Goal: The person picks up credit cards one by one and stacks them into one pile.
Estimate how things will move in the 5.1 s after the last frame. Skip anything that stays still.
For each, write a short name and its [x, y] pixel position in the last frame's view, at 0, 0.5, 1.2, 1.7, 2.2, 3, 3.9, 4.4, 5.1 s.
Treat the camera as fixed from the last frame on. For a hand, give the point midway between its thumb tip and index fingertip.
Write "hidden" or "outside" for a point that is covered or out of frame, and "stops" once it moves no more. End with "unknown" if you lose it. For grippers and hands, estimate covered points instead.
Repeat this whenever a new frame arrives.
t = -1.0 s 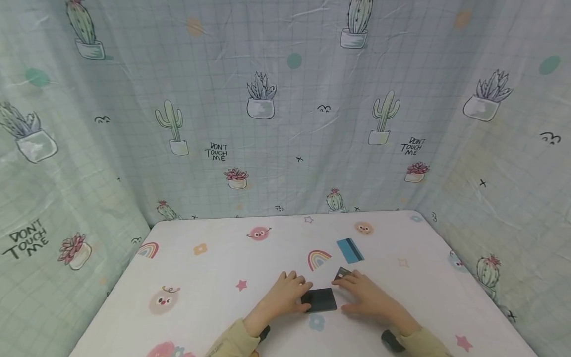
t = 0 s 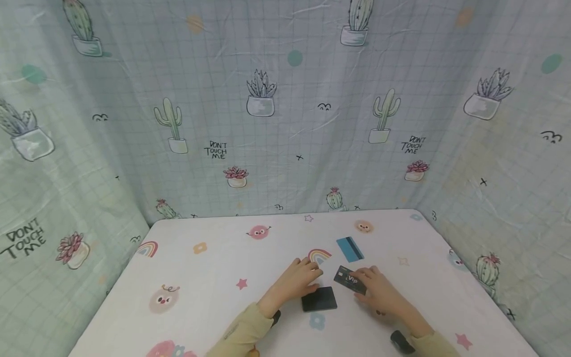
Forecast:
left hand: [320, 281] [328, 276] [338, 275] [342, 277] stops

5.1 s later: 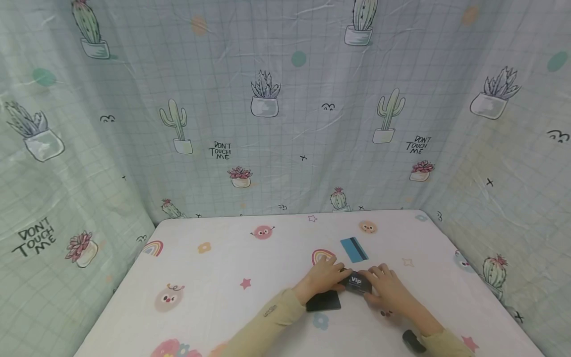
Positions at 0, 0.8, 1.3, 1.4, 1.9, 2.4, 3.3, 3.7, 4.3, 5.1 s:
black VIP card: [356, 282] [351, 284] [347, 285] [347, 285] [341, 290] [337, 293] [330, 298] [327, 299] [324, 300] [322, 299]
left hand: [348, 282] [341, 285] [337, 286] [337, 287] [332, 293] [327, 298] [318, 304] [315, 304] [311, 304] [310, 305]
right hand: [360, 285] [356, 286] [352, 287] [351, 287] [347, 292] [342, 294] [337, 299] [334, 300] stops

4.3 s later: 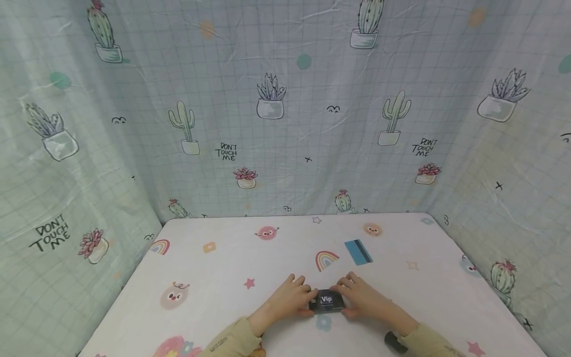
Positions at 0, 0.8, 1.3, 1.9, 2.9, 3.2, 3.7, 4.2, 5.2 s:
left hand: [314, 305] [313, 305] [313, 307] [315, 306] [315, 306] [317, 303] [320, 292] [322, 281] [324, 263]
right hand: [334, 302] [333, 302] [333, 302] [333, 302] [335, 300] [338, 295] [345, 287] [353, 274] [355, 258]

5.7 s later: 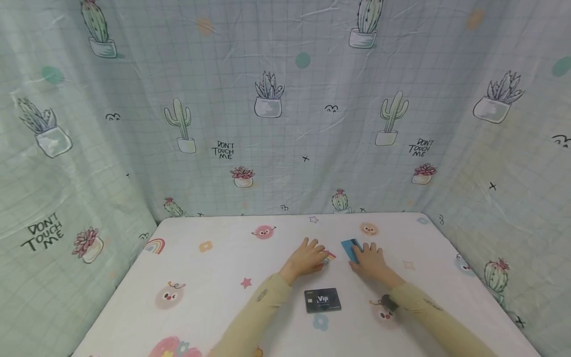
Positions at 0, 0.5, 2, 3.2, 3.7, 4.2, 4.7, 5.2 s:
blue card with black stripe: [354, 251] [351, 252] [338, 260] [338, 262] [338, 261] [338, 262] [338, 265] [337, 269]
right hand: [351, 255] [349, 256] [344, 262] [343, 264] [343, 263] [342, 263] [341, 266] [341, 270]

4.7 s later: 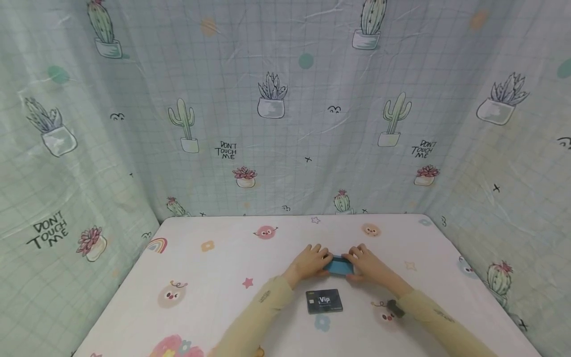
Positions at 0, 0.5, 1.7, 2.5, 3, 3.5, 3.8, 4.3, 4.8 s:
blue card with black stripe: [340, 266] [339, 270] [334, 277] [330, 284] [327, 290] [326, 295] [326, 298] stops
left hand: [330, 266] [329, 271] [324, 278] [319, 287] [315, 294] [313, 301] [313, 304] stops
right hand: [343, 267] [343, 271] [339, 278] [334, 286] [333, 291] [331, 296] [331, 299] stops

